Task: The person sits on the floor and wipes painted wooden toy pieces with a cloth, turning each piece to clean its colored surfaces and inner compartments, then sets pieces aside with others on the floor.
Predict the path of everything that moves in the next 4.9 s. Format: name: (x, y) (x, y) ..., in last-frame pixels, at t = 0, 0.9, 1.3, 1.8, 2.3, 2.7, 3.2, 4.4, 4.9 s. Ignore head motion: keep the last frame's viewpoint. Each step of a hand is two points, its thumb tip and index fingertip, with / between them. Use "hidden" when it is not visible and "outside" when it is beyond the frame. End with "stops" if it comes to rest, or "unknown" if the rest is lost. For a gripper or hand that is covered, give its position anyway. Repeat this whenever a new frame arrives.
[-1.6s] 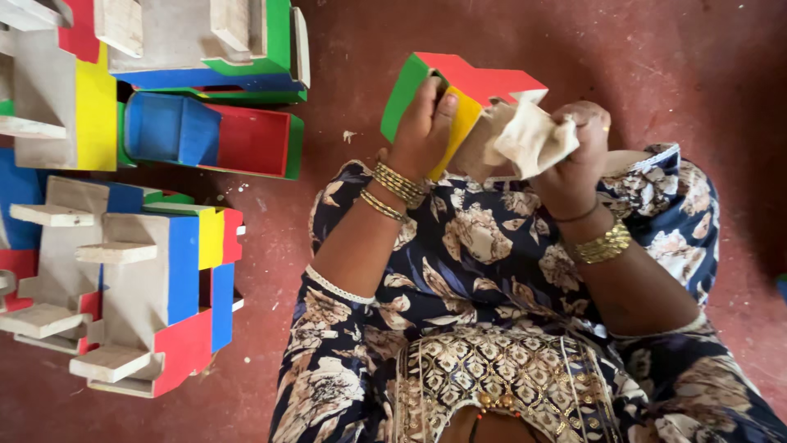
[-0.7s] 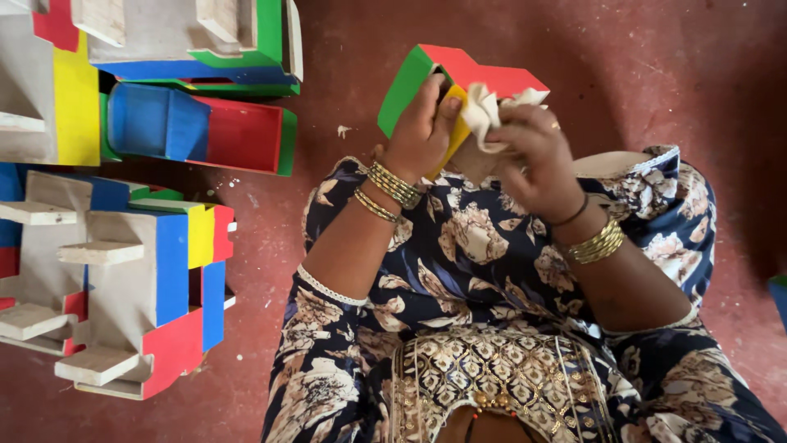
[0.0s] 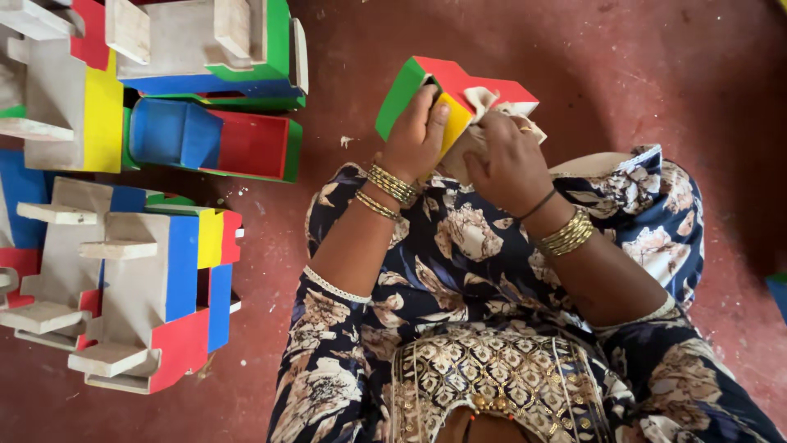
red, green and yellow wooden toy truck: (455, 108) (455, 121) (451, 116) (448, 121) (445, 117) (443, 121) (453, 119) stops
off-white cloth: (487, 106) (491, 127) (510, 113) (470, 89) (589, 159) (511, 145) (482, 121) (479, 117) (506, 116)
left hand: (443, 106)/(438, 85) (428, 98)/(430, 95) (428, 95)/(430, 96) (412, 91)/(414, 96) (404, 87)/(406, 93) (397, 91)/(402, 89) (425, 102)/(425, 96) (423, 102)/(421, 105) (428, 112)/(425, 111)
right hand: (471, 154)/(482, 122) (499, 148)/(489, 136) (529, 125)/(519, 115) (479, 150)/(476, 141) (588, 157)/(577, 135) (534, 134)/(525, 130) (467, 158)/(467, 139) (468, 160)/(477, 134) (467, 163)/(473, 125)

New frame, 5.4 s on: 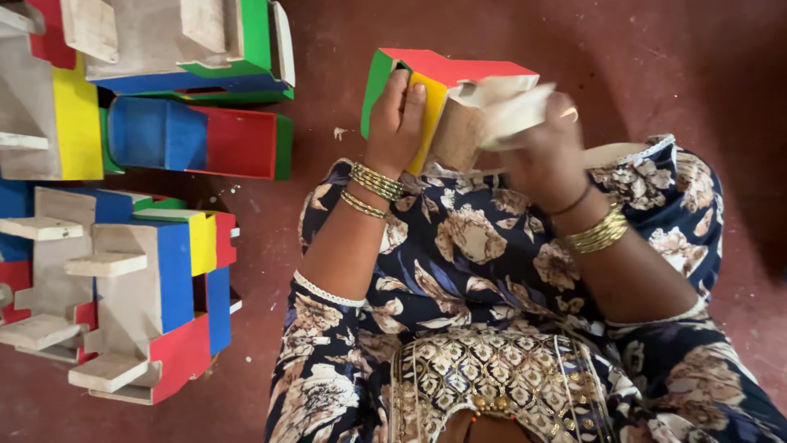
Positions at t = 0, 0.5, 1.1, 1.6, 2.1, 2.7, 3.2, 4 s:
off-white cloth: (512, 111) (506, 86) (490, 115) (484, 97) (488, 102) (494, 94) (477, 119) (484, 119)
left hand: (420, 88)/(418, 79) (453, 112)/(441, 85) (448, 103)/(440, 89) (438, 96)/(427, 76) (449, 109)/(440, 82) (458, 108)/(443, 80) (443, 104)/(429, 75) (446, 108)/(436, 81)
right hand: (490, 132)/(488, 128) (497, 107)/(507, 104) (484, 128)/(503, 125) (468, 150)/(463, 132) (483, 122)/(484, 113) (493, 115)/(494, 100) (471, 153)/(465, 131) (457, 162)/(468, 125)

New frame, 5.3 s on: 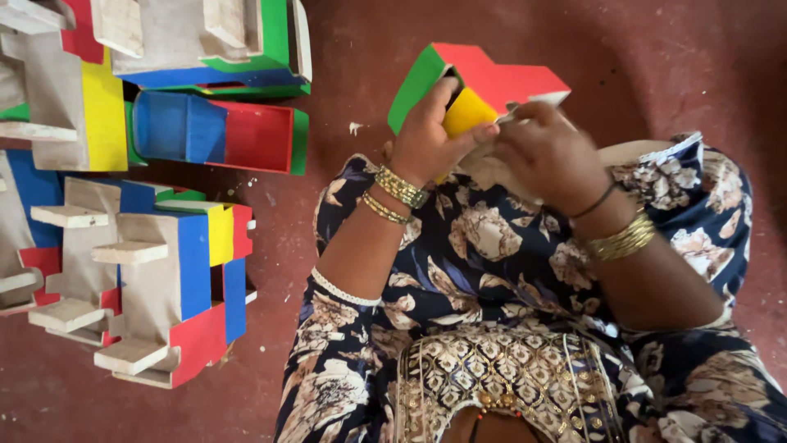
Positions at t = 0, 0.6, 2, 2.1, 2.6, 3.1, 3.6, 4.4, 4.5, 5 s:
red, green and yellow wooden toy truck: (475, 101) (457, 103) (467, 106) (461, 102) (460, 94) (469, 104) (466, 103) (465, 102) (462, 98) (468, 102)
off-white cloth: (489, 166) (547, 119) (494, 120) (485, 130) (502, 125) (471, 151) (496, 166) (488, 164) (468, 164) (479, 160)
left hand: (496, 130)/(457, 76) (432, 81)/(422, 67) (439, 89)/(428, 80) (426, 80)/(422, 75) (424, 73)/(417, 62) (448, 85)/(436, 68) (442, 83)/(433, 67) (439, 88)/(431, 68) (431, 79)/(424, 69) (446, 79)/(436, 63)
right hand: (494, 152)/(496, 142) (580, 104)/(583, 101) (465, 161)/(458, 141) (456, 170)/(440, 146) (513, 145)/(504, 134) (486, 165)/(471, 149) (503, 150)/(500, 146) (486, 153)/(482, 151) (498, 152)/(489, 148) (492, 148)/(477, 140)

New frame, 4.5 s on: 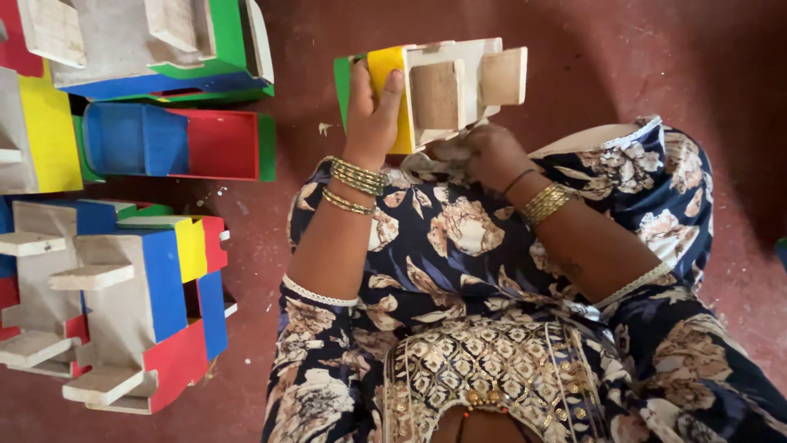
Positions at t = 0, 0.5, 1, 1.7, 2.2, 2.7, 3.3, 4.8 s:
red, green and yellow wooden toy truck: (430, 92) (436, 96) (435, 108) (423, 102) (421, 97) (422, 96) (418, 95) (418, 89)
off-white cloth: (443, 158) (453, 154) (462, 159) (426, 173) (437, 159) (458, 150) (449, 133) (460, 171)
left hand: (398, 75)/(390, 65) (412, 74)/(401, 58) (406, 85)/(402, 74) (407, 89)/(393, 72) (410, 85)/(393, 65) (411, 84)/(396, 67) (405, 85)/(388, 62) (396, 76)/(384, 57)
right hand: (471, 144)/(462, 141) (464, 141)/(448, 133) (463, 151)/(471, 142) (432, 170)/(424, 154) (461, 165)/(454, 146) (469, 165)/(471, 150) (448, 163)/(427, 142) (487, 181)/(480, 161)

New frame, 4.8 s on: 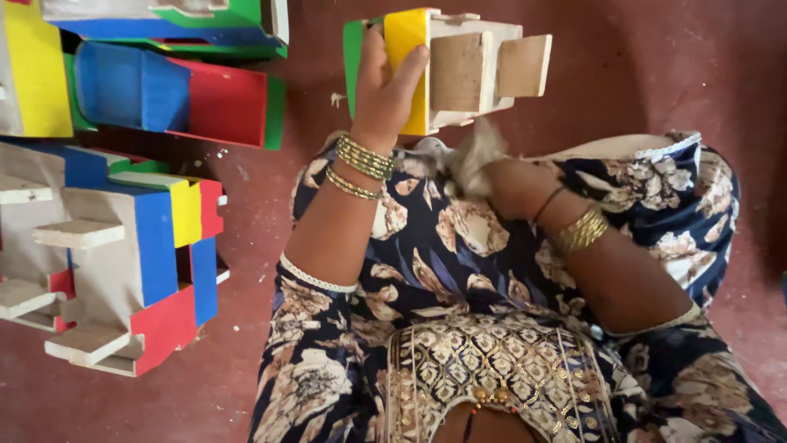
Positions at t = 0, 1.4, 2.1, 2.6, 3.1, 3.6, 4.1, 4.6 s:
red, green and yellow wooden toy truck: (443, 69) (442, 74) (453, 64) (458, 66) (459, 68) (458, 64) (460, 64) (453, 56)
off-white cloth: (472, 160) (490, 145) (561, 109) (542, 81) (485, 71) (588, 15) (552, 33) (502, 55)
left hand: (422, 51)/(411, 28) (432, 67)/(399, 29) (426, 97)/(420, 45) (444, 101)/(425, 40) (454, 115)/(447, 56) (447, 107)/(433, 46) (453, 107)/(446, 52) (449, 60)/(402, 10)
right hand: (499, 173)/(494, 152) (545, 136)/(536, 123) (603, 95)/(598, 85) (543, 93)/(546, 73) (507, 87)/(505, 53) (567, 35)/(585, 22) (545, 49)/(558, 18) (481, 100)/(485, 68)

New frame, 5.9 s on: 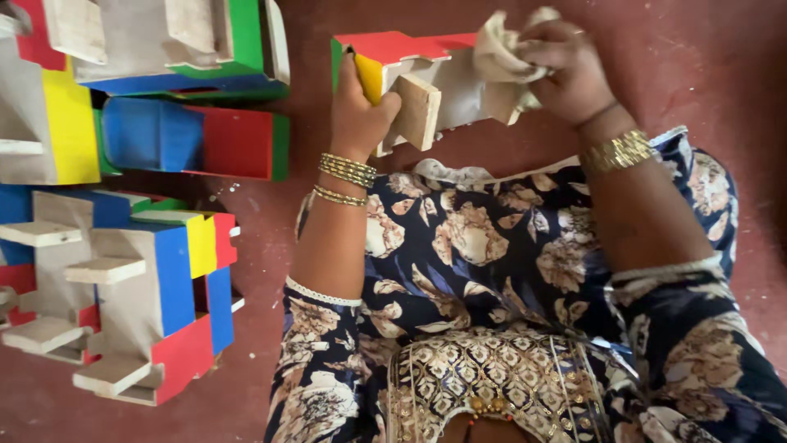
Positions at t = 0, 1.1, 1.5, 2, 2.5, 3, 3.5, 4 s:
red, green and yellow wooden toy truck: (428, 86) (427, 84) (443, 83) (455, 96) (465, 100) (467, 107) (466, 108) (473, 104)
off-white cloth: (509, 52) (448, 159) (509, 87) (539, 116) (486, 101) (508, 137) (542, 121) (570, 128)
left hand: (391, 93)/(359, 49) (393, 66)/(367, 64) (422, 82)/(406, 57) (446, 98)/(428, 57) (463, 117)/(444, 68) (460, 133)/(453, 84) (466, 145)/(443, 83) (496, 157)/(474, 91)
right hand: (519, 75)/(512, 63) (468, 159)/(472, 143) (483, 127)/(481, 102) (519, 128)/(536, 99) (479, 141)/(491, 127) (474, 199)/(465, 177) (510, 162)/(516, 134) (619, 102)/(616, 77)

